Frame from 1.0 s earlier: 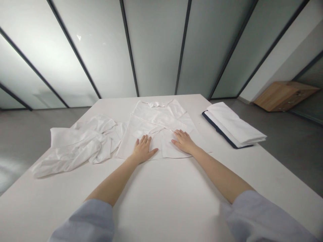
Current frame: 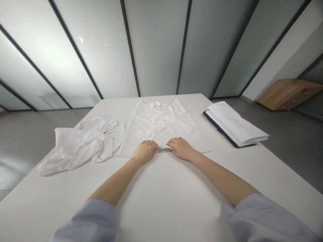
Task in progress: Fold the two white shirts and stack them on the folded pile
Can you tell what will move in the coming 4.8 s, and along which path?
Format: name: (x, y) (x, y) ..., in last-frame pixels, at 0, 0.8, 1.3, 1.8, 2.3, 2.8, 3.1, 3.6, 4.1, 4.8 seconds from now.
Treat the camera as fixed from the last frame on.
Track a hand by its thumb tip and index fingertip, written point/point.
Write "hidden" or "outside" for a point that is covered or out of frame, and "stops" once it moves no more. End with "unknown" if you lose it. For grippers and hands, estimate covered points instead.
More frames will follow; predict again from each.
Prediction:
white shirt: (162, 126) (162, 124) (165, 132) stops
left hand: (156, 150)/(157, 149) (131, 147)/(138, 144) (120, 150)/(128, 150) (124, 112)/(126, 112) (136, 110)/(131, 108) (155, 130)/(150, 124) (154, 141)/(151, 134) stops
right hand: (172, 150)/(167, 147) (196, 140)/(187, 137) (218, 144)/(207, 142) unknown

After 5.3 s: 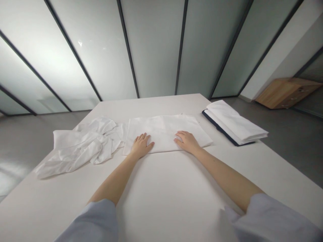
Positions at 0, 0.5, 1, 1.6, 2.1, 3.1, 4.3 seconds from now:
white shirt: (165, 132) (163, 133) (164, 136) (162, 136) (165, 143) (164, 144) (158, 113)
left hand: (153, 143)/(150, 136) (153, 142)/(150, 136) (155, 144)/(151, 140) (158, 150)/(154, 141) (152, 139)/(150, 137) (143, 133)/(143, 128) (138, 123)/(140, 118)
right hand: (175, 139)/(174, 136) (175, 138)/(174, 135) (178, 135)/(180, 130) (170, 140)/(171, 142) (181, 133)/(180, 131) (183, 134)/(179, 126) (184, 119)/(180, 113)

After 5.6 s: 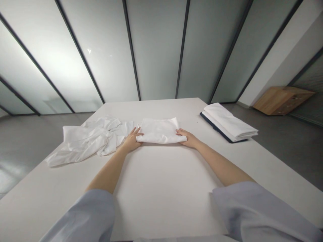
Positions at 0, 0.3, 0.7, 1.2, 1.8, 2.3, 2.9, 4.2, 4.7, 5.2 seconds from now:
white shirt: (160, 131) (160, 131) (160, 134) (160, 135) (160, 136) (161, 136) (158, 135) (203, 127) (230, 110) (226, 118)
left hand: (140, 143)/(144, 136) (142, 138)/(144, 135) (140, 131)/(141, 130) (141, 133)/(138, 124) (152, 147)/(148, 132) (150, 143)/(147, 132) (142, 136)/(140, 128) (140, 136)/(138, 130) (139, 137)/(137, 131) (139, 137)/(139, 133)
right hand: (178, 142)/(175, 136) (179, 136)/(177, 135) (179, 130)/(178, 133) (178, 131)/(180, 123) (172, 137)/(172, 133) (175, 134)/(175, 131) (161, 132)/(164, 132) (203, 120)/(208, 122) (231, 102)/(237, 106) (231, 111)/(237, 110)

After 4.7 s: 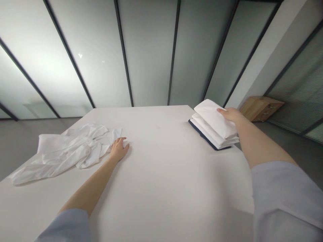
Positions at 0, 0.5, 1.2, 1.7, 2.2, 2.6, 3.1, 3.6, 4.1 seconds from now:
white shirt: (215, 118) (212, 125) (217, 127) stops
white shirt: (70, 151) (70, 151) (70, 151) (70, 151) (70, 151) (71, 150) (128, 138) (142, 140) (142, 141)
left hand: (127, 145)/(126, 139) (128, 145)/(128, 141) (133, 147)/(135, 144) (133, 147)/(134, 144) (129, 147)/(129, 142) (119, 146)/(117, 145) (142, 156)/(150, 157) (129, 146)/(133, 141) (135, 151)/(135, 143)
right hand: (215, 111)/(221, 114) (216, 119)/(221, 118) (166, 144)/(165, 140) (165, 145)/(165, 142) (165, 145)/(164, 142) (166, 145)/(165, 142) (168, 140)/(167, 135) (160, 147)/(159, 148) (161, 146)/(163, 147)

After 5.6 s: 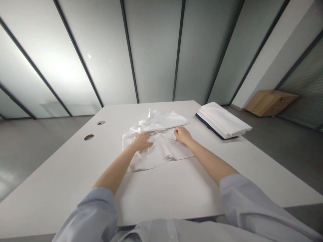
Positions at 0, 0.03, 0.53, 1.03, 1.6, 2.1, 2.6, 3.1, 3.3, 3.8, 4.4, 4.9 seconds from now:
white shirt: (157, 138) (157, 138) (158, 140) (151, 139) (155, 142) (154, 142) (156, 141) (155, 144) (155, 144) (156, 153) stops
left hand: (152, 143)/(152, 136) (152, 143)/(153, 136) (163, 138)/(162, 128) (103, 115)/(94, 112) (132, 131)/(132, 131) (134, 132)/(132, 131) (134, 136)/(131, 129) (143, 135)/(142, 129) (145, 134)/(139, 125) (138, 129)/(133, 121) (142, 132)/(136, 128) (144, 135)/(138, 130)
right hand: (174, 133)/(174, 133) (174, 133)/(174, 133) (162, 128)/(161, 130) (166, 129)/(163, 125) (184, 114)/(181, 118) (167, 130)/(166, 132) (204, 107)/(205, 104) (164, 136)/(165, 130) (165, 139)/(165, 130) (167, 153)/(165, 144) (169, 136)/(172, 128) (170, 137)/(173, 132)

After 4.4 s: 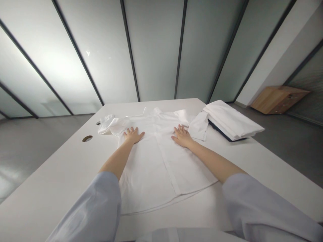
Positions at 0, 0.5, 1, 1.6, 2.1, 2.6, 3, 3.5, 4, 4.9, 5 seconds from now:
left hand: (143, 133)/(137, 129) (145, 136)/(139, 131) (140, 134)/(133, 130) (138, 133)/(132, 129) (152, 135)/(151, 131) unknown
right hand: (172, 137)/(175, 128) (173, 138)/(175, 133) (174, 133)/(178, 128) (192, 129)/(196, 125) (207, 105)/(201, 107) (173, 134)/(170, 132) (177, 132)/(174, 132) (178, 130)/(176, 131) (177, 133)/(175, 129) (180, 127)/(178, 126) (179, 126)/(179, 124)

